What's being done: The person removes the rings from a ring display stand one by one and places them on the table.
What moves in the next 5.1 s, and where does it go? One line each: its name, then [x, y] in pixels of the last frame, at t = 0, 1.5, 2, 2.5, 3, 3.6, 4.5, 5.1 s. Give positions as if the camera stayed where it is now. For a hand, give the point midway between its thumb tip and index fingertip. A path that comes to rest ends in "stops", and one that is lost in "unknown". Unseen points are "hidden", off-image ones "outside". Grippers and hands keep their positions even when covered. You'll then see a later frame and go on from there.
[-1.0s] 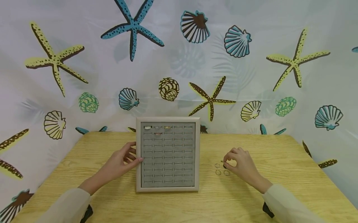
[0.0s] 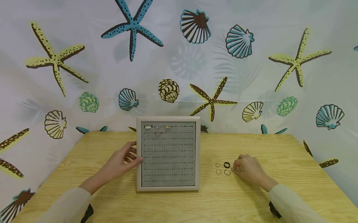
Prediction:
gold ring: [168, 127] [168, 127] [168, 127] [168, 127] [168, 127] [169, 126] [169, 125] [179, 126]
right hand: [219, 165] [204, 141] [189, 134] [174, 131] [165, 126] [161, 125] [163, 125] [172, 124]

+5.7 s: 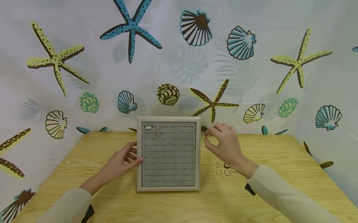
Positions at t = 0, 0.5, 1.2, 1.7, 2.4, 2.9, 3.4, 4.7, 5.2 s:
gold ring: [204, 137] [212, 153] [212, 167] stops
right hand: [193, 135] [200, 150] [200, 162] [200, 162] [201, 159] [199, 147] [192, 137] [157, 131] [153, 131]

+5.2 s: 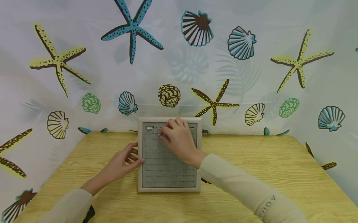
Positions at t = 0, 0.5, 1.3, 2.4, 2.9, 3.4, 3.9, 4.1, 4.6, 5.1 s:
rose gold ring: [159, 134] [159, 134] [161, 133] [216, 145] [231, 159] [239, 166] [240, 169] stops
right hand: [153, 133] [153, 133] [156, 132] [205, 142] [218, 156] [224, 162] [225, 165] [225, 165] [225, 164] [217, 154]

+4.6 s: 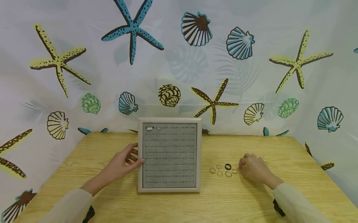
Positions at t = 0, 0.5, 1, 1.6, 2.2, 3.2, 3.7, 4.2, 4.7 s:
right hand: [224, 164] [217, 154] [203, 145] [182, 141] [164, 134] [150, 128] [149, 128] [147, 130] [150, 133]

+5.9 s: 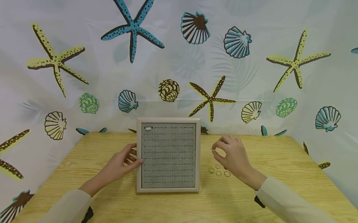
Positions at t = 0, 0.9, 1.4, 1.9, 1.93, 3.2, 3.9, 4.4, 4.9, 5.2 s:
silver ring: [213, 150] [223, 176] [223, 179] stops
right hand: [200, 146] [209, 170] [209, 174] [208, 175] [208, 175] [197, 146] [175, 139] [159, 137] [148, 130] [144, 127]

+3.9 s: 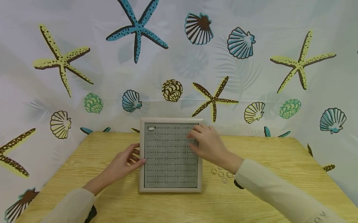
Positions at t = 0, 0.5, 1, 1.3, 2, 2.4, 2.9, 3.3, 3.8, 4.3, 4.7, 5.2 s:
wide white ring: [152, 128] [152, 128] [152, 128] [152, 128] [151, 128] [151, 128] [151, 129] [150, 128] [150, 128] [163, 130] [179, 139] [202, 148]
right hand: [178, 139] [162, 137] [152, 130] [148, 127] [145, 126] [146, 126] [146, 126] [146, 126] [146, 126] [157, 128] [172, 136] [192, 145]

